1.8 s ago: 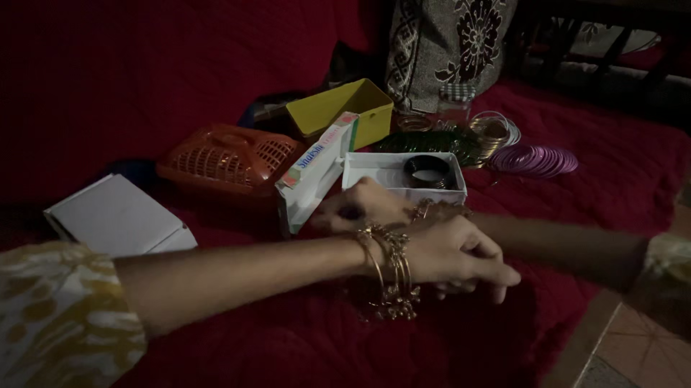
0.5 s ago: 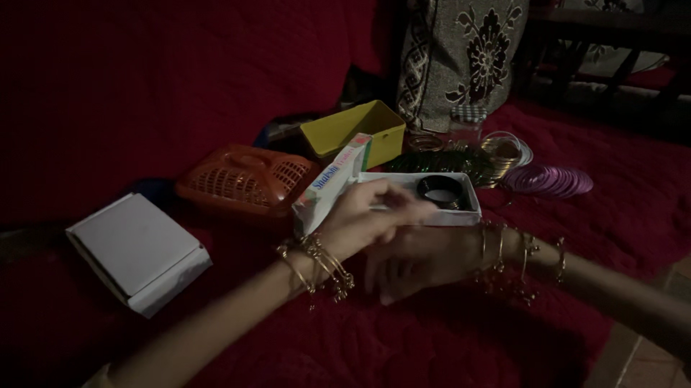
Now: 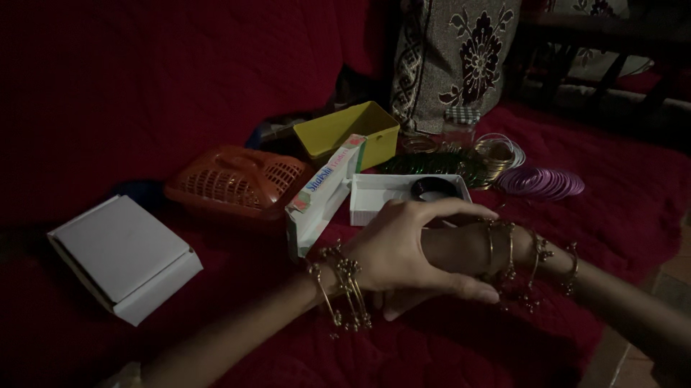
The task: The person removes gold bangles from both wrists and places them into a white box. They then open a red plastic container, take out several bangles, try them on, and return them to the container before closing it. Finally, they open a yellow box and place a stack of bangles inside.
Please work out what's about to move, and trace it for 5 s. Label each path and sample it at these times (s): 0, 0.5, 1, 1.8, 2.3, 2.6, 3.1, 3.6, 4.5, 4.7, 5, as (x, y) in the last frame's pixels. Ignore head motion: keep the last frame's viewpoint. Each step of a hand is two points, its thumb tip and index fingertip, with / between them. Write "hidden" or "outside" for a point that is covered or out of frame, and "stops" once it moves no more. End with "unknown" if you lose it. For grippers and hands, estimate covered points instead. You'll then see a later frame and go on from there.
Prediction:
gold charm bangle: (489, 250) (460, 242) (424, 222) (396, 272) (396, 272) (396, 272) (396, 272) (396, 272) hidden hidden hidden
gold charm bangle: hidden hidden hidden hidden (459, 242) (450, 244) (436, 240) (411, 222) hidden hidden hidden
left hand: (479, 303)/(493, 218) (454, 284)/(458, 215) (422, 260)/(420, 220) (396, 215)/(405, 210) (464, 282)/(463, 205) (454, 281)/(451, 214) (430, 285)/(441, 220) (418, 261)/(409, 194) (417, 198)/(417, 186) (458, 277)/(470, 203) (469, 309)/(478, 231)
right hand: (466, 270)/(444, 249) (444, 278)/(414, 258) (442, 238)/(411, 232) (435, 274)/(420, 281) (449, 259)/(438, 250) (405, 266)/(393, 247) (421, 258)/(398, 245) (436, 236)/(402, 230) (409, 295)/(394, 301) (383, 307)/(366, 312) (370, 299)/(350, 299)

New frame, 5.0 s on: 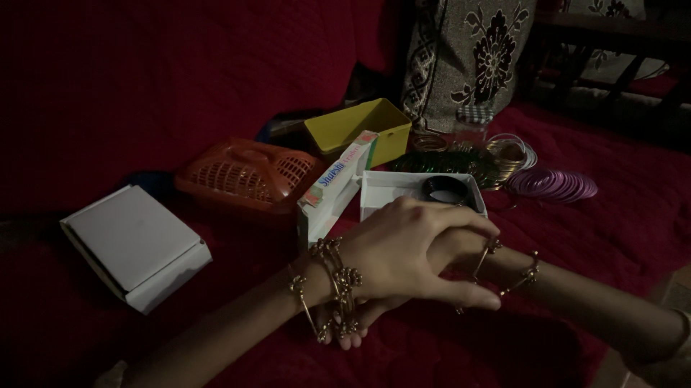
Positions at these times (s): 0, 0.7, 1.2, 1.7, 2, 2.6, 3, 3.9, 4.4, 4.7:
gold charm bangle: (483, 265) (464, 245) (443, 236) (413, 229) (409, 248) hidden hidden hidden hidden hidden
gold charm bangle: hidden hidden hidden hidden hidden hidden hidden (458, 253) (450, 238) (426, 229)
left hand: (483, 307)/(491, 230) (453, 285)/(464, 216) (434, 276)/(438, 212) (427, 249)/(421, 217) (421, 264)/(409, 206) (434, 197)/(435, 184) (504, 320)/(499, 216) (455, 285)/(455, 228) (450, 256)/(456, 213) (424, 214)/(424, 196)
right hand: (381, 295)/(361, 295) (395, 264)/(372, 254) (393, 271)/(364, 267) (418, 242)/(385, 233) (438, 237)/(447, 255) (390, 302)/(393, 320) (391, 295)/(380, 305) (418, 263)/(392, 250) (416, 269)/(393, 262) (435, 243)/(406, 250)

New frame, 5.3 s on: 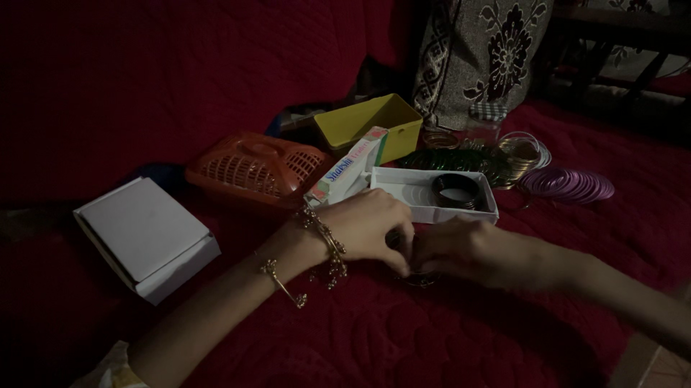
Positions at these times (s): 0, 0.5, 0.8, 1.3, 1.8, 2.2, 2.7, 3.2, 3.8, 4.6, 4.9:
gold charm bangle: (417, 262) (419, 266) (423, 266) (411, 193) (407, 194) hidden hidden hidden hidden hidden hidden
gold charm bangle: hidden hidden hidden hidden hidden hidden hidden hidden (419, 249) (471, 232) (458, 249)
left hand: (401, 279)/(401, 260) (395, 276)/(409, 265) (394, 278)/(411, 271) (378, 177)/(380, 180) (369, 188)/(376, 191) (377, 187)/(383, 192) (483, 255)/(486, 253) (454, 254)/(458, 234) (438, 259)/(440, 258) (444, 241)/(455, 246) (433, 206)/(437, 207)
right hand: (429, 282)/(410, 263) (444, 287)/(429, 274) (453, 283)/(431, 273) (430, 201)/(420, 192) (429, 203)/(410, 200) (434, 194)/(414, 187) (436, 241)/(407, 200) (414, 295)/(380, 217) (428, 292)/(399, 208) (471, 268)/(448, 209) (470, 278)/(447, 218)

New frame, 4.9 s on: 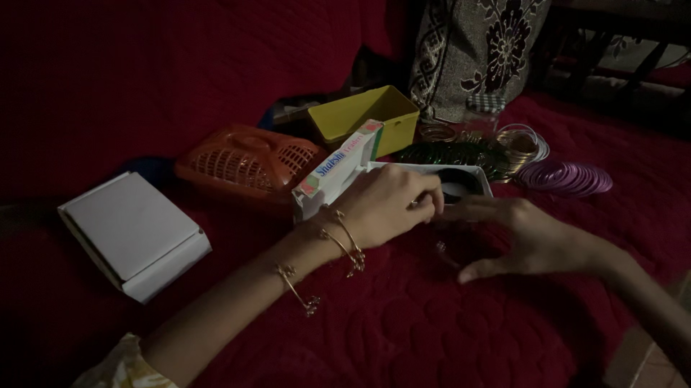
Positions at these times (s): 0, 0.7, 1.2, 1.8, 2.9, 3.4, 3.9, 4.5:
gold charm bangle: hidden (357, 256) (385, 260) (424, 260) (436, 247) hidden hidden hidden
gold charm bangle: hidden hidden hidden hidden hidden hidden (341, 266) (352, 245)
left hand: (431, 204)/(435, 205) (417, 241)/(424, 223) (413, 271)/(423, 254) (428, 267)/(434, 263) (426, 205)/(438, 221) (408, 272)/(417, 270) (386, 284)/(408, 266) (395, 268)/(416, 252)
right hand: (468, 277)/(444, 215) (364, 289)/(353, 226) (394, 287)/(384, 205) (432, 295)/(423, 232) (446, 245)/(447, 226) (329, 308)/(313, 290) (350, 292)/(348, 252) (373, 275)/(361, 226)

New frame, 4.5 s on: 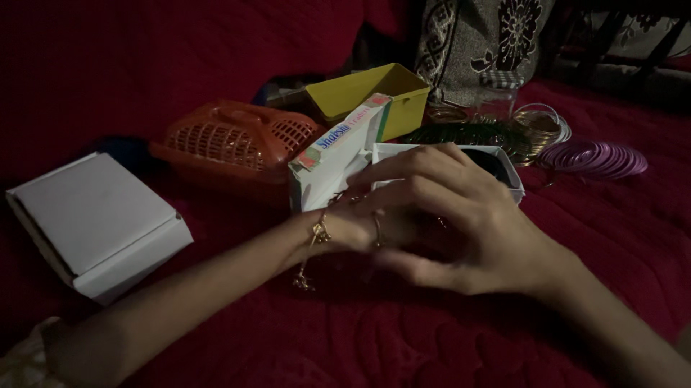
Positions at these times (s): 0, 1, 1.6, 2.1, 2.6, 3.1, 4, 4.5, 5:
gold charm bangle: (375, 230) (454, 220) (527, 172) (478, 236) hidden hidden hidden hidden hidden
gold charm bangle: hidden hidden hidden hidden hidden (360, 261) (491, 235) (487, 216) (479, 249)
left hand: (417, 261)/(439, 243) (486, 271)/(523, 243) (463, 157)/(496, 164) (435, 178)/(461, 198) (440, 190)/(462, 192) (419, 237)/(429, 212) (470, 259)/(497, 250) (437, 195)/(453, 209) (473, 280)/(466, 246)
right hand: (399, 265)/(386, 206) (454, 275)/(423, 175) (500, 221)/(483, 141) (466, 251)/(456, 205) (440, 215)/(439, 164) (354, 333)/(324, 216) (481, 292)/(438, 191) (500, 266)/(466, 186) (508, 276)/(493, 249)

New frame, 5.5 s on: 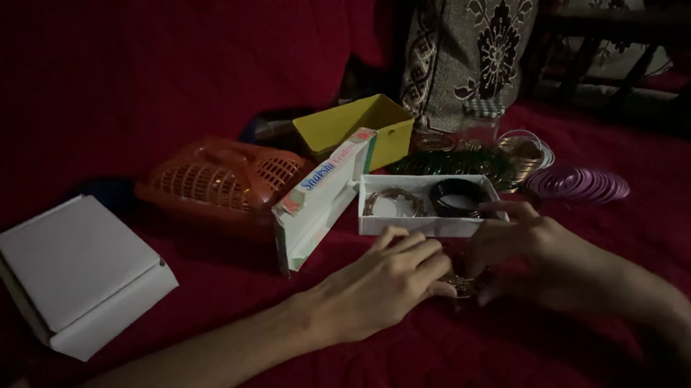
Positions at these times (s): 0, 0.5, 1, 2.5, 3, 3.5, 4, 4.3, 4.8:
white cardboard box base: (431, 205) (431, 205) (431, 205) (434, 234) (447, 248) (481, 260) (498, 264) stops
printed Shakshi Traders box lid: (323, 197) (323, 197) (323, 197) (369, 220) (398, 203) (451, 224) (451, 238) (451, 239) (414, 186)
gold charm bangle: (458, 278) (434, 221) (399, 189) (418, 240) stops
left hand: (452, 298)/(440, 278) (418, 238)/(416, 231) (360, 218)/(383, 200) (400, 242)/(347, 174) (408, 236)/(371, 170) (458, 280)/(464, 215) (448, 292)/(457, 228) (443, 298)/(454, 229) (418, 229)/(379, 161)
right hand: (481, 301)/(463, 283) (457, 236)/(448, 220) (432, 203)/(411, 194) (453, 265)/(447, 256) (523, 191)/(509, 177) (519, 205)/(519, 182) (520, 216)/(512, 196) (516, 219)/(509, 199) (488, 240)/(480, 212)

